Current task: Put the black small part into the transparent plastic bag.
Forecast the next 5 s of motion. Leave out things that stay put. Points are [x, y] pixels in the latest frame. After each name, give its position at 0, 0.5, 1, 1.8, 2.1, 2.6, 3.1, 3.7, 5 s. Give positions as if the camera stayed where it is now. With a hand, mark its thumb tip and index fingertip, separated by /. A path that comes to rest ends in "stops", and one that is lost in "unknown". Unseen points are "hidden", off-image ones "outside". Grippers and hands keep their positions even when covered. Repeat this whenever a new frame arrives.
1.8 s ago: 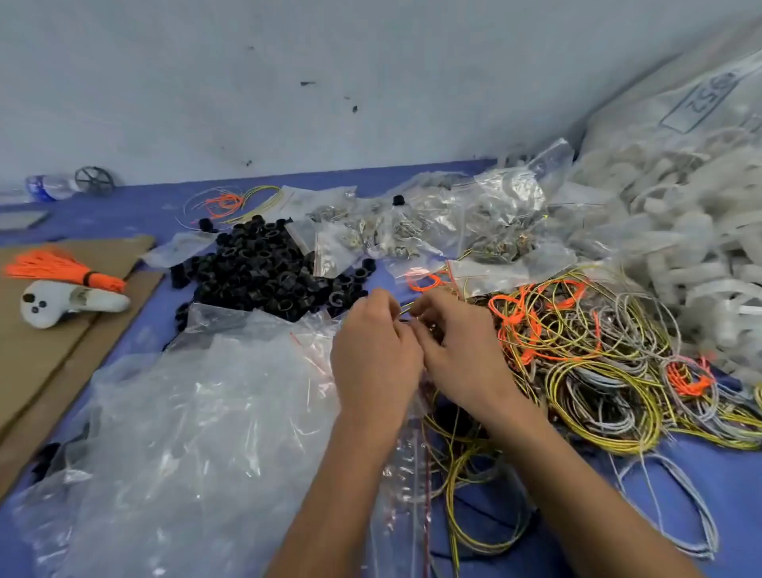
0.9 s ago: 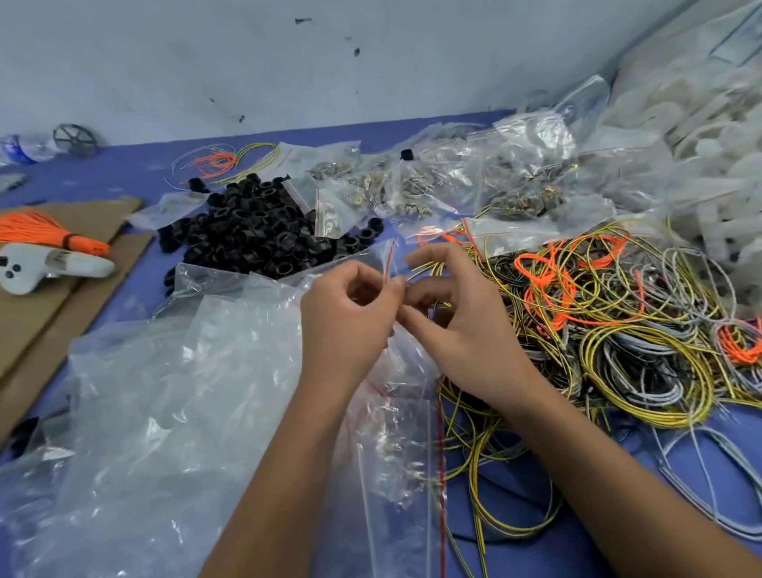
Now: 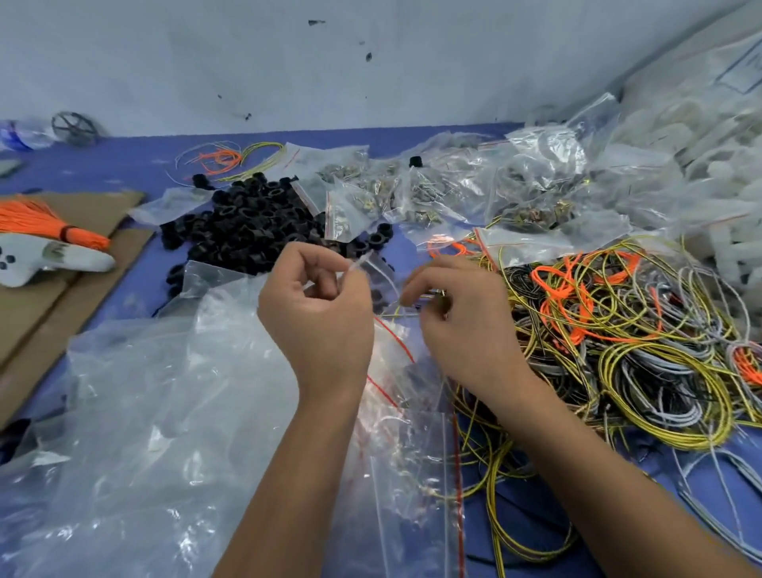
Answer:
transparent zip bag with red seal: [292, 328] [301, 329] [311, 325] [337, 298] [328, 293] [327, 299] [354, 295] [344, 312] [342, 311]
small black plastic cap: hidden [379, 248] [435, 292] hidden hidden hidden hidden [344, 329] hidden
orange cord coil: [568, 311] [568, 311] [568, 311] [568, 311] [568, 311] [568, 311] [568, 311] [568, 311] [541, 272]
small orange cord coil: [554, 280] [554, 280] [554, 280] [554, 280] [554, 280] [554, 280] [554, 280] [554, 280] [536, 245]
left hand: [348, 285]/[350, 273] [383, 296]/[377, 290] [396, 284]/[391, 294] [414, 267]/[421, 278] [402, 268]/[409, 279] [395, 272]/[403, 286] [449, 285]/[453, 300] [444, 278]/[446, 296] [408, 286]/[414, 296]
right hand: [442, 309]/[404, 301] [398, 264]/[377, 247] [435, 296]/[438, 283] [441, 328]/[399, 307] [429, 338]/[397, 330] [443, 337]/[403, 322] [437, 336]/[439, 345] [436, 288]/[407, 292] [543, 248]/[550, 235]

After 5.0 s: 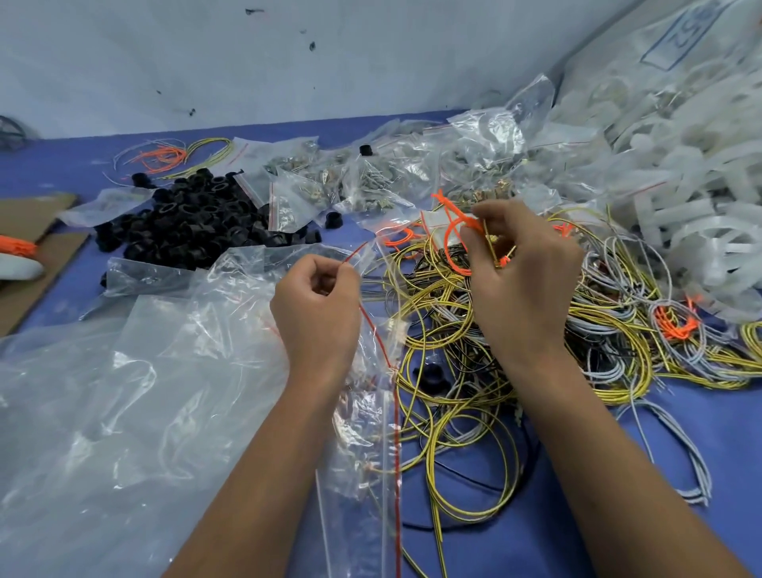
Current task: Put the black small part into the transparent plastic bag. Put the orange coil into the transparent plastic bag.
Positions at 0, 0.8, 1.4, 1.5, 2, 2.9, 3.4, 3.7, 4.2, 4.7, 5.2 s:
transparent zip bag with red seal: [280, 298] [263, 302] [261, 305] [260, 304] [281, 295] [280, 296] [283, 296] [283, 312] [330, 322] [334, 326] [307, 319]
orange cord coil: [467, 244] [494, 256] [513, 265] [510, 270] [492, 295] [398, 284] [404, 319] [408, 340] [414, 376] [402, 367] [391, 359]
small orange cord coil: [458, 217] [408, 271] stops
yellow wire coil: [601, 354] [601, 354] [601, 354] [601, 354] [601, 354] [601, 354] [601, 354] [601, 354] [601, 354] [602, 363] [496, 271]
left hand: [347, 270]/[353, 278] [328, 265]/[331, 269] [327, 266]/[331, 270] [327, 266]/[330, 270] [349, 267]/[351, 272] [354, 266]/[357, 268] [380, 264]/[381, 267] [363, 264]/[367, 271] [430, 282]/[423, 287] [423, 291]/[418, 293] [387, 280]/[384, 282]
right hand: [470, 222]/[477, 208] [442, 261]/[422, 238] [410, 318]/[414, 317] [428, 278]/[431, 279] [479, 247]/[514, 243] [402, 259]/[414, 255] [371, 292]/[373, 308] [382, 311]/[359, 313] [481, 285]/[529, 298] [540, 330]/[559, 313] [500, 204]/[501, 179]

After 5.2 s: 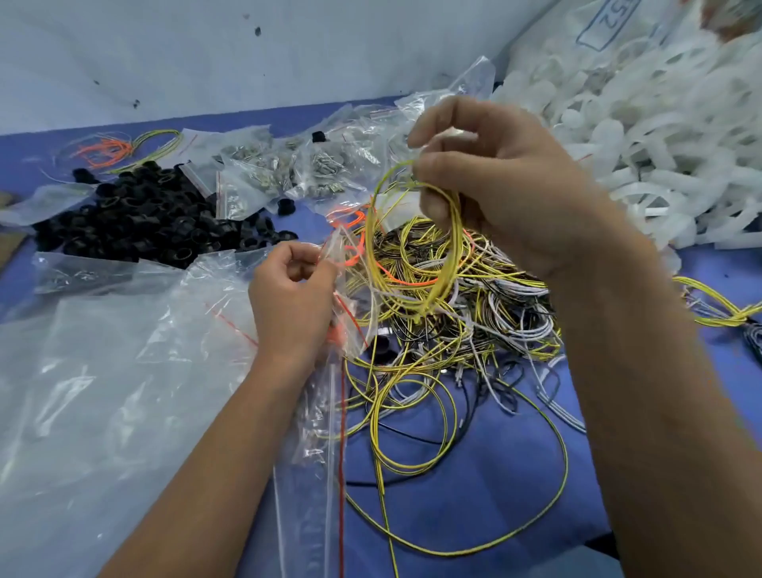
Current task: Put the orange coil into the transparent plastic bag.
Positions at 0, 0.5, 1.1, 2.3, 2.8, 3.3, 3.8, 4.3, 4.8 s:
transparent zip bag with red seal: [252, 301] [239, 300] [238, 292] [241, 294] [248, 293] [327, 296] [335, 295] [255, 303] [245, 307]
small black plastic cap: hidden hidden hidden [242, 336] [243, 323] [308, 319] [306, 324] [242, 326] [235, 328]
orange cord coil: [336, 334] [327, 329] hidden hidden hidden [336, 314] [341, 316] hidden hidden
yellow wire coil: [413, 238] [369, 282] [373, 257] [251, 270] [262, 268] [337, 281] [343, 283] [271, 296] [255, 302]
thin grey wire coil: hidden hidden hidden hidden hidden [516, 317] [486, 305] [452, 291] [405, 260]
left hand: [331, 260]/[327, 261] [312, 258]/[311, 260] [318, 245]/[316, 249] [319, 232]/[320, 237] [324, 235]/[328, 244] [411, 244]/[414, 250] [417, 255]/[422, 259] [330, 259]/[328, 267] [322, 266]/[321, 271]
right hand: [418, 177]/[415, 151] [375, 247]/[372, 244] [395, 197]/[386, 204] [319, 267]/[304, 271] [337, 266]/[335, 267] [493, 287]/[498, 282] [490, 341]/[536, 325] [409, 267]/[445, 284] [376, 226]/[400, 256]

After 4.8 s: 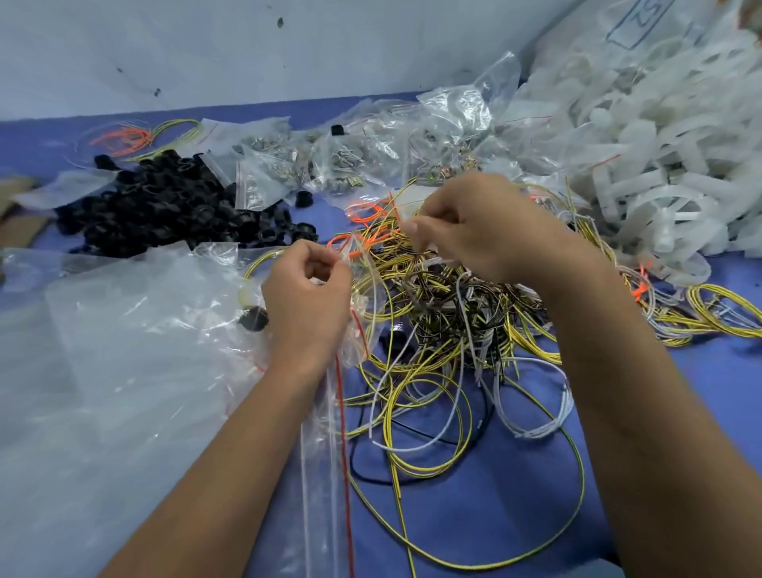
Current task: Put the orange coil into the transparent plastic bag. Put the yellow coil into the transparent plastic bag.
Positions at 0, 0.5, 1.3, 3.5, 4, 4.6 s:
small black plastic cap: [254, 318] [251, 319] [247, 321] [279, 348] [278, 341] [280, 341]
yellow wire coil: [276, 292] [271, 293] [267, 288] [240, 297] stops
thin grey wire coil: [429, 256] [409, 181] [386, 225] hidden hidden hidden
left hand: [342, 259]/[342, 264] [327, 255]/[328, 258] [318, 248]/[320, 249] [364, 242]/[364, 249] [342, 226]/[343, 244] [350, 245]/[353, 255]
right hand: [400, 221]/[422, 251] [426, 163]/[403, 173] [408, 194]/[404, 202] [378, 200]/[327, 240] [343, 218]/[330, 279] [428, 205]/[418, 174]

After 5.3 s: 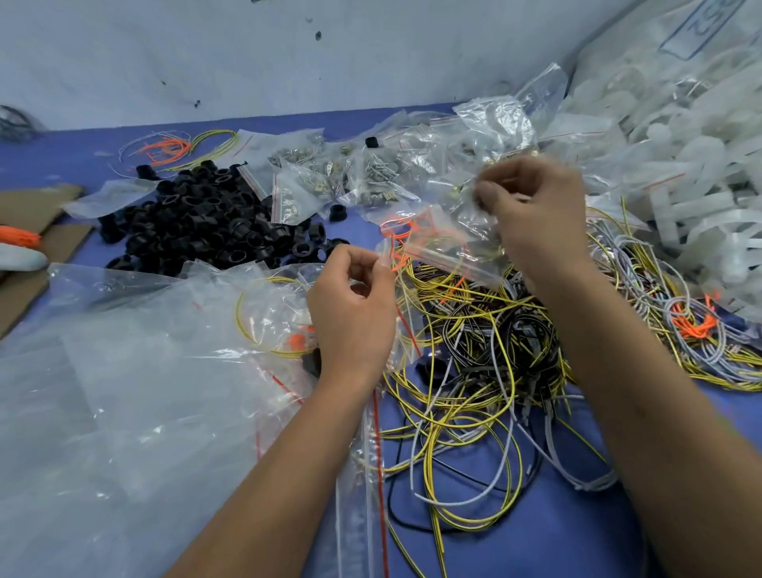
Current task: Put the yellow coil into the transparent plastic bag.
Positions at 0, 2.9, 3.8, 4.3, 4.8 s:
transparent zip bag with red seal: [304, 316] [322, 317] [322, 303] [326, 313] [313, 317]
small black plastic cap: [312, 364] [335, 376] hidden hidden hidden
yellow wire coil: [279, 316] [282, 347] [284, 330] [296, 341] [296, 339]
small packet of metal hardware: [458, 238] [319, 338] hidden hidden hidden
white plastic wheel part: hidden hidden [663, 193] [652, 162] [445, 241]
left hand: [380, 259]/[382, 270] [434, 255]/[436, 252] [436, 239]/[429, 258] [405, 243]/[408, 237] [381, 229]/[384, 225]
right hand: [477, 188]/[474, 181] [415, 266]/[409, 261] [630, 229]/[667, 200] [652, 157]/[664, 155] [461, 232]/[455, 232]

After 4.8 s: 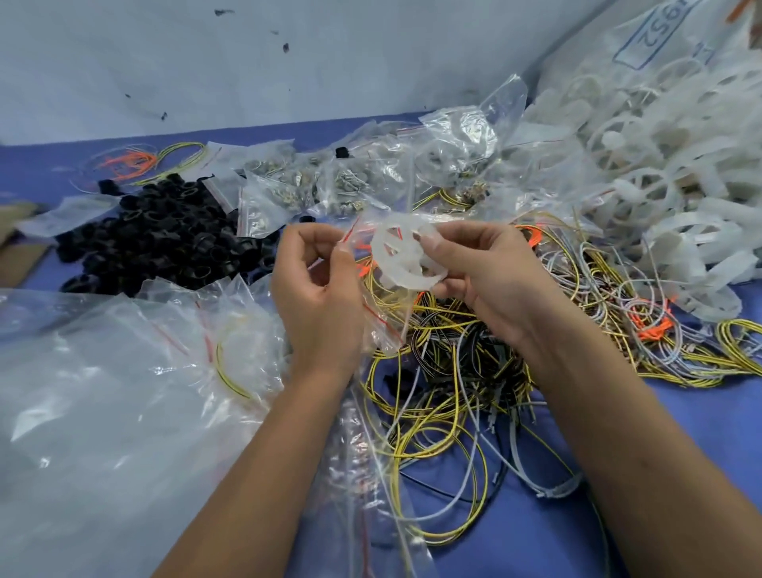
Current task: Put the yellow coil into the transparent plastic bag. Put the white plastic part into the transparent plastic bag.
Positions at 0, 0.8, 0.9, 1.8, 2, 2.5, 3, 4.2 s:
transparent zip bag with red seal: [274, 334] [307, 314] [303, 318] [308, 315] [308, 317] [308, 317] [292, 321] [293, 330]
yellow wire coil: [256, 358] [273, 343] [270, 346] [276, 336] [277, 336] [277, 336] [270, 339] [259, 377]
white plastic wheel part: [407, 251] [324, 303] [312, 310] [329, 302] [329, 301] [330, 300] hidden [272, 339]
white plastic wheel part: hidden hidden hidden [621, 172] [623, 166] [606, 134] [389, 258] hidden
left hand: [342, 241]/[343, 238] [399, 251]/[402, 242] [399, 254]/[399, 247] [419, 260]/[418, 260] [418, 261]/[420, 260] [413, 257]/[414, 258] [341, 243]/[339, 233] [405, 182]/[397, 184]
right hand: [422, 242]/[416, 242] [392, 286]/[401, 297] [395, 300]/[393, 314] [578, 217]/[612, 164] [599, 214]/[603, 183] [644, 116]/[644, 107] [416, 238]/[411, 242] [405, 218]/[389, 274]

